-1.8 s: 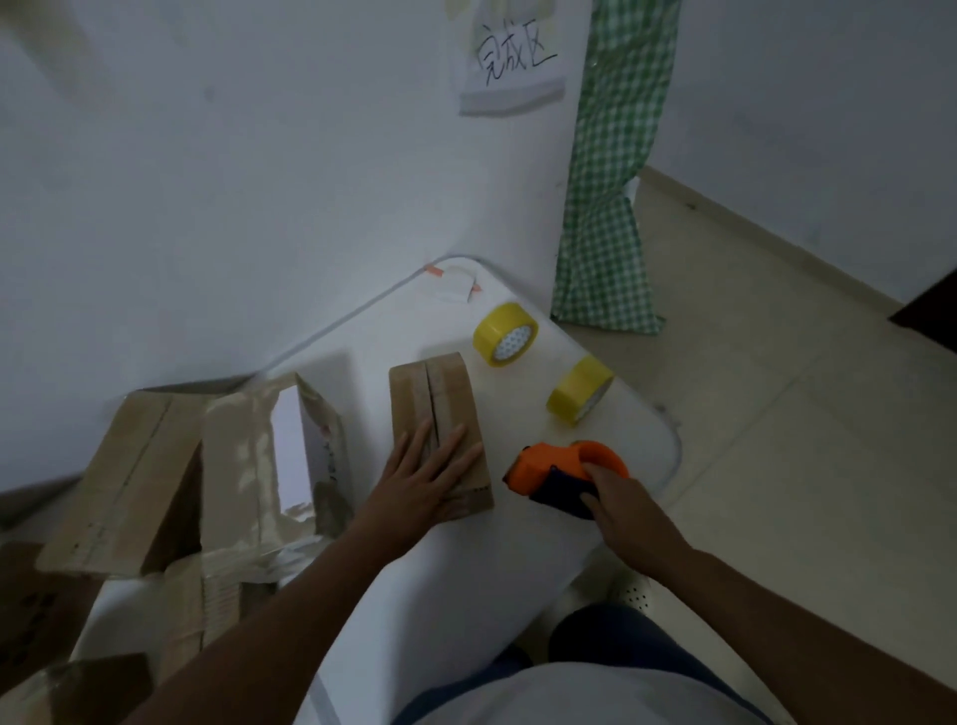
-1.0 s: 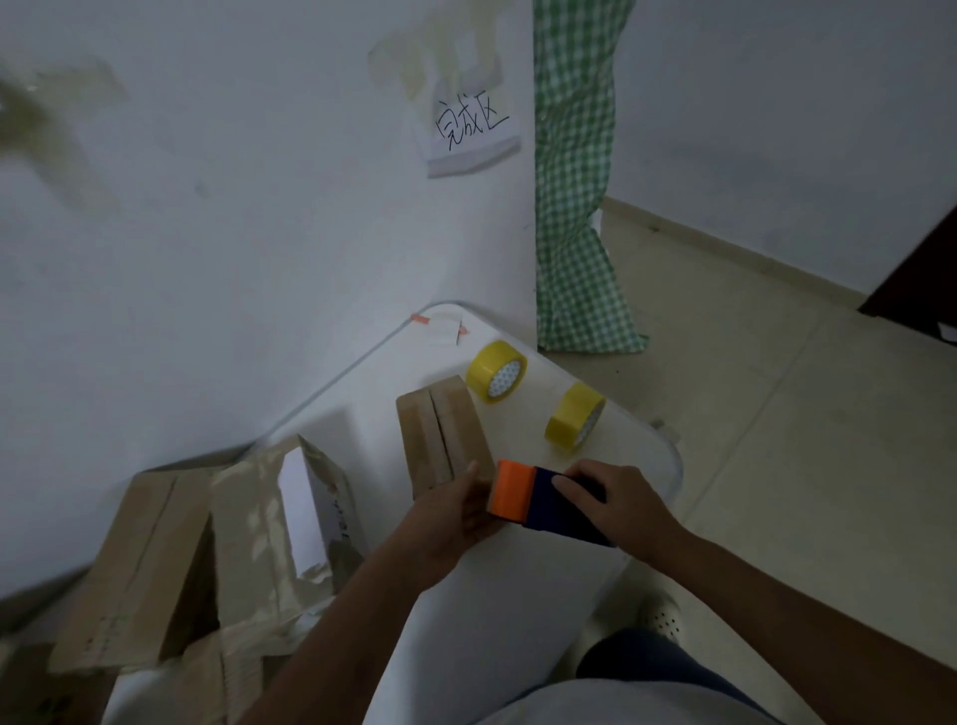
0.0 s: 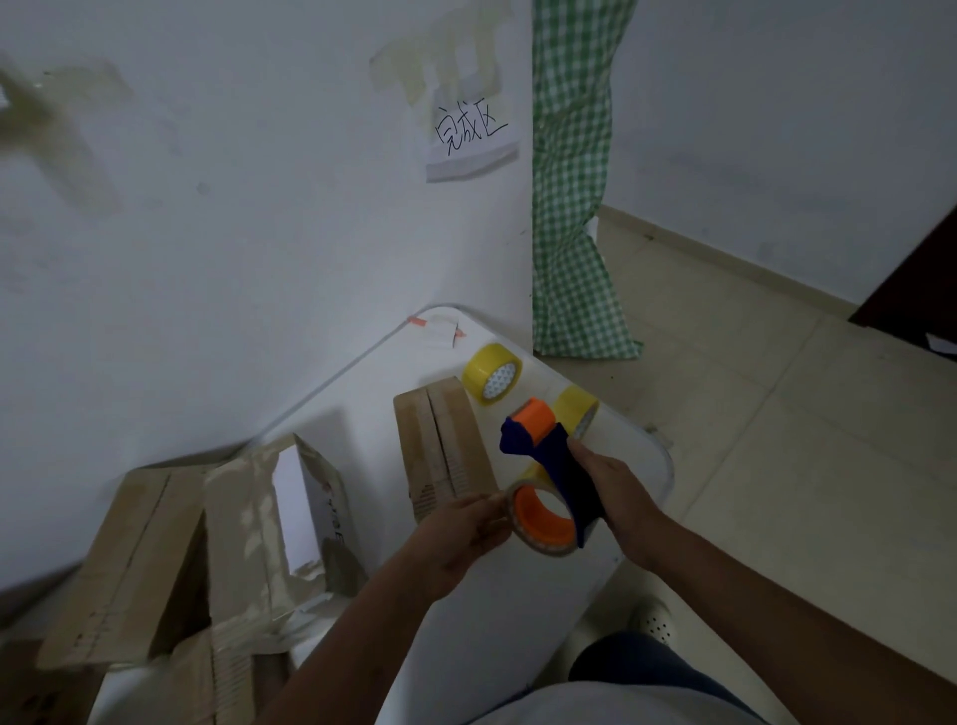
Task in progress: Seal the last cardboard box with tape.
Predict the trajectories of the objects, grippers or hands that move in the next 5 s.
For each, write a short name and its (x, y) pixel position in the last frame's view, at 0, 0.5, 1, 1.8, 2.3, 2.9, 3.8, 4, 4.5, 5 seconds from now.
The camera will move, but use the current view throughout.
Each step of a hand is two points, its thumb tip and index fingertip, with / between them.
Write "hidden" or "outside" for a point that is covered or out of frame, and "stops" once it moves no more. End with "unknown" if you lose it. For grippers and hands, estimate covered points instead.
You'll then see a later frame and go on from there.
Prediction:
orange and blue tape dispenser: (553, 469) (513, 483) (546, 552) (548, 556) (546, 546) (550, 548) (547, 558) stops
thin, nearly empty tape roll: (544, 517) (532, 507) (520, 497) (513, 499) (508, 491) (511, 496) (508, 503) stops
left hand: (502, 502)/(516, 499) (477, 483)/(489, 477) (515, 500)/(497, 462) (485, 469)/(508, 435) (478, 463)/(495, 435) (479, 467)/(497, 438) (476, 472)/(496, 446) (477, 470)/(496, 446) (480, 471)/(499, 443) (480, 475)/(499, 451)
right hand: (565, 440)/(547, 469) (534, 471)/(521, 483) (518, 464)/(514, 480) (511, 485)/(500, 482) (498, 478)/(486, 475) (509, 487)/(495, 480) (506, 498)/(494, 489) (504, 502)/(492, 488) (511, 507)/(493, 483) (499, 501)/(490, 489)

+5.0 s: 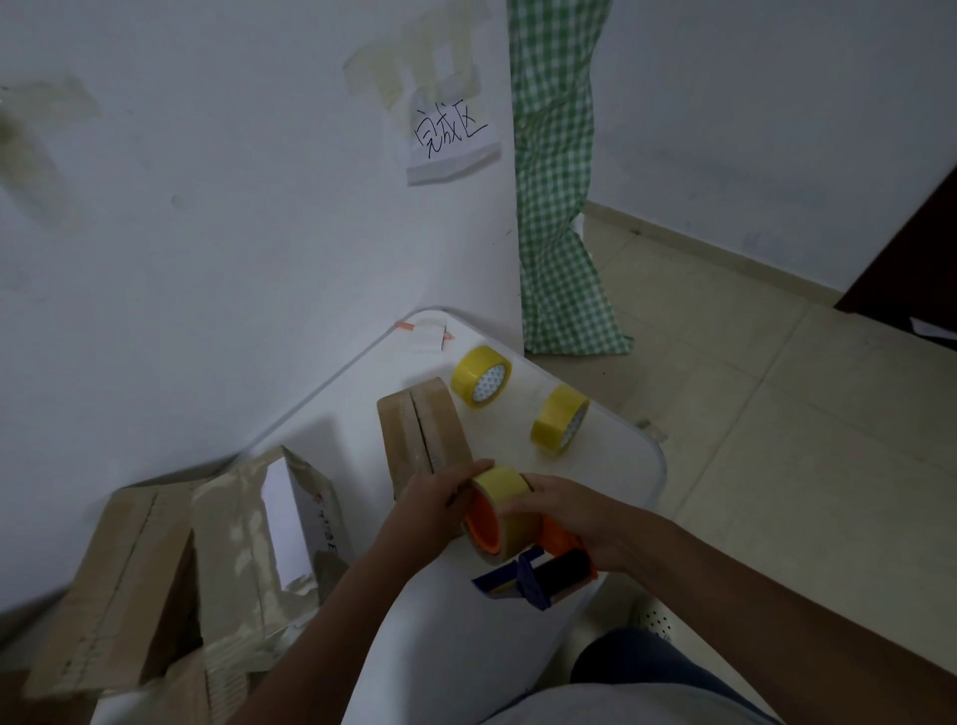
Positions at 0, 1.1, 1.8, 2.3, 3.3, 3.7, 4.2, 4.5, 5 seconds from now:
orange and blue tape dispenser: (540, 564) (536, 565) (527, 553) (507, 499) (667, 380) (589, 334) (556, 374) (584, 383) (612, 382)
thin, nearly empty tape roll: (499, 511) (494, 512) (480, 503) (459, 498) (592, 492) (604, 474) stops
yellow tape roll: (559, 420) (559, 420) (559, 420) (559, 420) (559, 420) (559, 420) (563, 425) (572, 429) (576, 435)
left hand: (471, 480)/(489, 455) (462, 485)/(483, 458) (451, 480)/(474, 455) (451, 485)/(458, 493) (555, 495)/(540, 503) (555, 451)/(559, 452) (564, 441)/(565, 438) (574, 432)/(546, 443) (572, 427)/(543, 434)
right hand: (490, 507)/(482, 495) (483, 506)/(472, 495) (499, 515)/(476, 507) (521, 503)/(500, 445) (652, 367)/(651, 348) (583, 355)/(570, 313) (570, 402)/(535, 361) (584, 408)/(559, 370) (588, 381)/(576, 373)

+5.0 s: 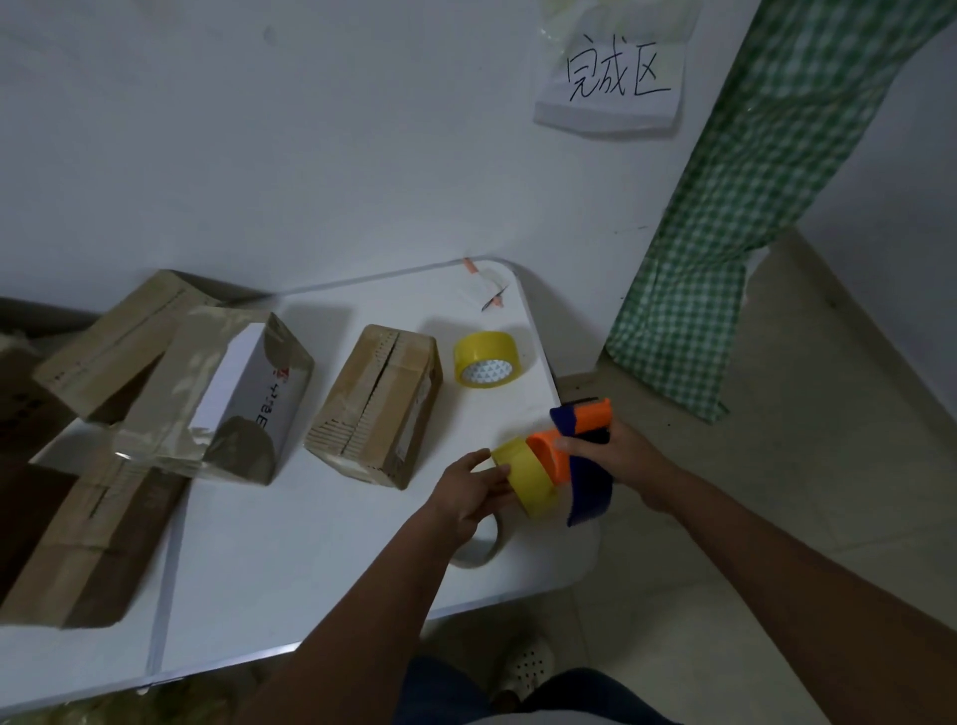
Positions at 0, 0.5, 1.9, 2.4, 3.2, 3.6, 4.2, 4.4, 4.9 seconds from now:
orange and blue tape dispenser: (580, 456) (570, 471) (510, 491) (535, 491) (565, 515) (561, 523) (564, 524) (568, 523) (519, 528)
yellow tape roll: (523, 475) (527, 477) hidden hidden hidden (556, 480) (552, 472) (558, 470) hidden
left hand: (511, 469)/(493, 453) (515, 474)/(499, 454) (466, 453)/(483, 475) (506, 456)/(508, 453) (512, 441)/(510, 396) (515, 454)/(524, 422) (544, 501)/(568, 476) (517, 503)/(526, 474) (391, 463)/(383, 424)
right hand: (552, 439)/(558, 421) (536, 477)/(563, 440) (492, 500)/(505, 485) (517, 500)/(528, 476) (546, 528)/(568, 480) (539, 551)/(570, 491) (528, 551)/(568, 476) (546, 545)/(584, 474) (485, 534)/(539, 535)

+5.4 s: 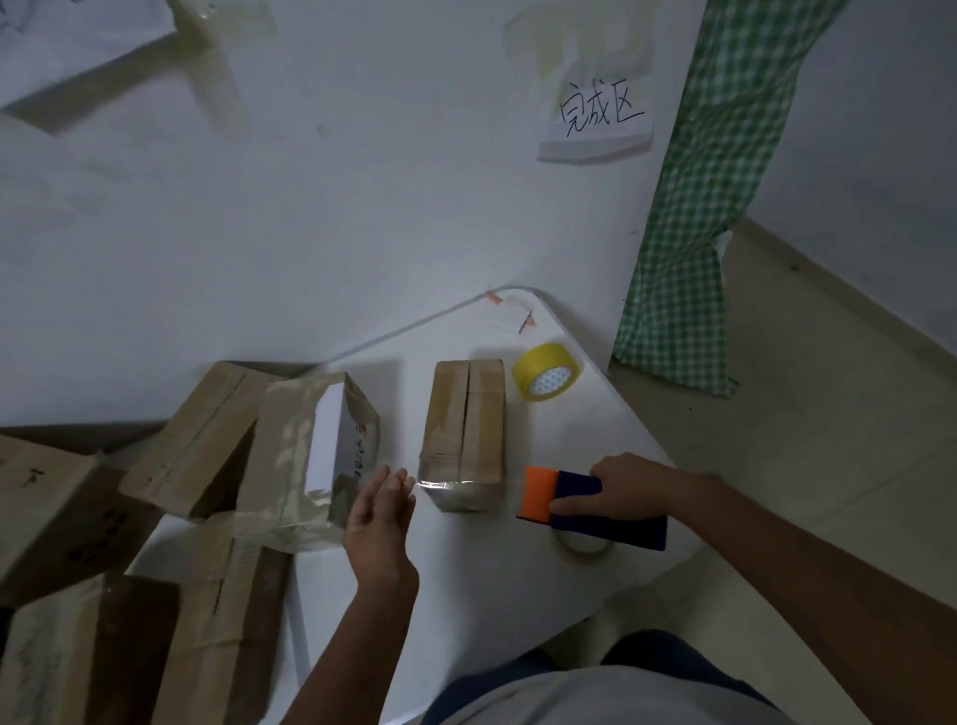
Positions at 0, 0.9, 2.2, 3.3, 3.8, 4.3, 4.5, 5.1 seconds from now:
small brown cardboard box: (464, 432) (464, 432) (464, 432) (446, 422) (446, 419) (443, 417) (440, 420) (448, 424)
orange and blue tape dispenser: (583, 505) (578, 486) (556, 485) (584, 450) (561, 447) (585, 435) (578, 440) (593, 443)
left hand: (398, 484)/(391, 470) (403, 480)/(392, 467) (399, 460)/(382, 468) (486, 449)/(484, 424) (497, 444)/(496, 440) (495, 446)/(492, 440) (494, 445)/(491, 439) (472, 432)/(482, 414)
right hand: (549, 506)/(601, 506) (542, 484)/(596, 477) (522, 484)/(574, 474) (561, 448)/(602, 437) (543, 441)/(578, 431) (573, 441)/(595, 426) (580, 432)/(595, 422) (522, 441)/(516, 452)

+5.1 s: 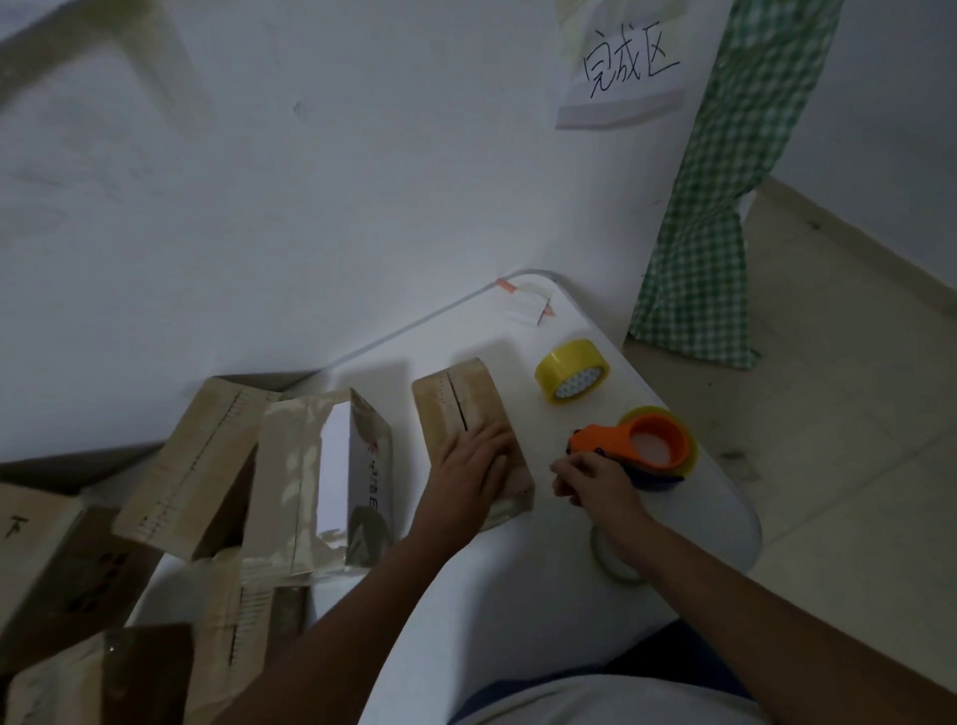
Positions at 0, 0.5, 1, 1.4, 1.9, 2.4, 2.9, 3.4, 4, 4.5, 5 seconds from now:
small brown cardboard box: (471, 442) (469, 445) (470, 440) (468, 440) (467, 438) (466, 442) (469, 449) (468, 449) (470, 449) (472, 449) (445, 451)
left hand: (502, 458)/(510, 432) (516, 492)/(499, 442) (529, 493)/(502, 447) (515, 509)/(499, 444) (513, 506)/(498, 446) (520, 512)/(501, 446) (401, 531)/(408, 536) (417, 536)/(423, 538) (440, 506)/(438, 505) (452, 502)/(462, 485) (407, 490)/(401, 457)
right hand: (557, 462)/(551, 473) (557, 460)/(549, 470) (559, 457)/(556, 466) (552, 460)/(547, 467) (516, 457)/(514, 465) (513, 470)/(505, 455) (494, 476)/(511, 435) (468, 515)/(458, 466) (462, 538)/(455, 470) (491, 545)/(460, 470) (466, 503)/(448, 453)

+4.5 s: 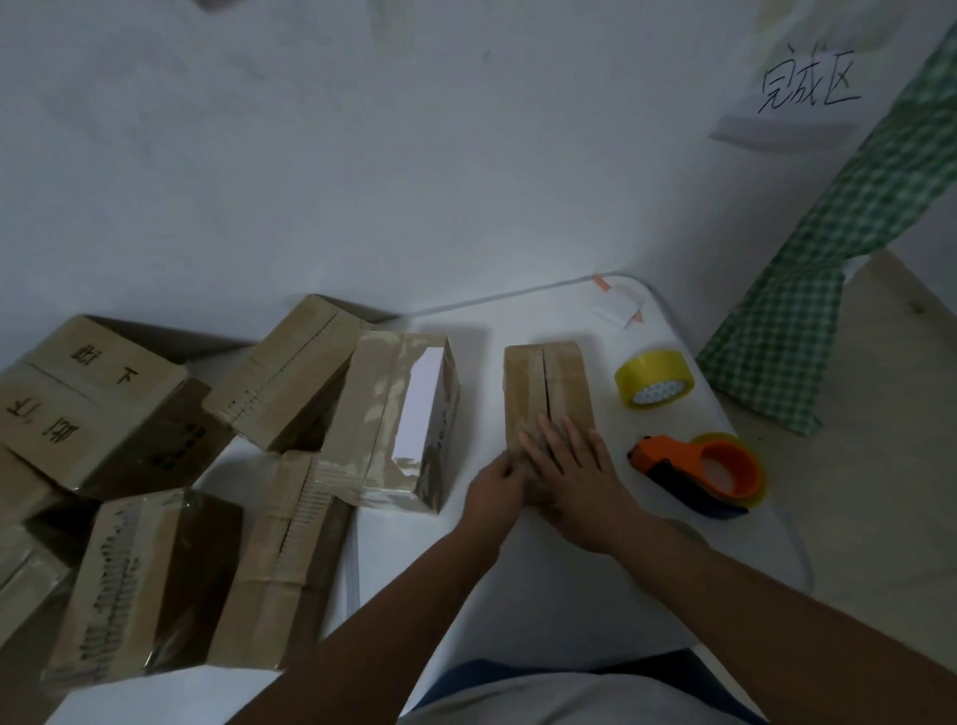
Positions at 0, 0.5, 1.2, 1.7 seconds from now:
small brown cardboard box: (549, 423) (528, 416) (541, 413) (535, 387)
left hand: (521, 465)/(531, 453) (480, 443)/(478, 412) (544, 458)/(536, 407) (554, 444)/(527, 374)
right hand: (544, 517)/(531, 439) (538, 469)/(530, 418) (569, 360)/(584, 338) (576, 346)/(593, 330)

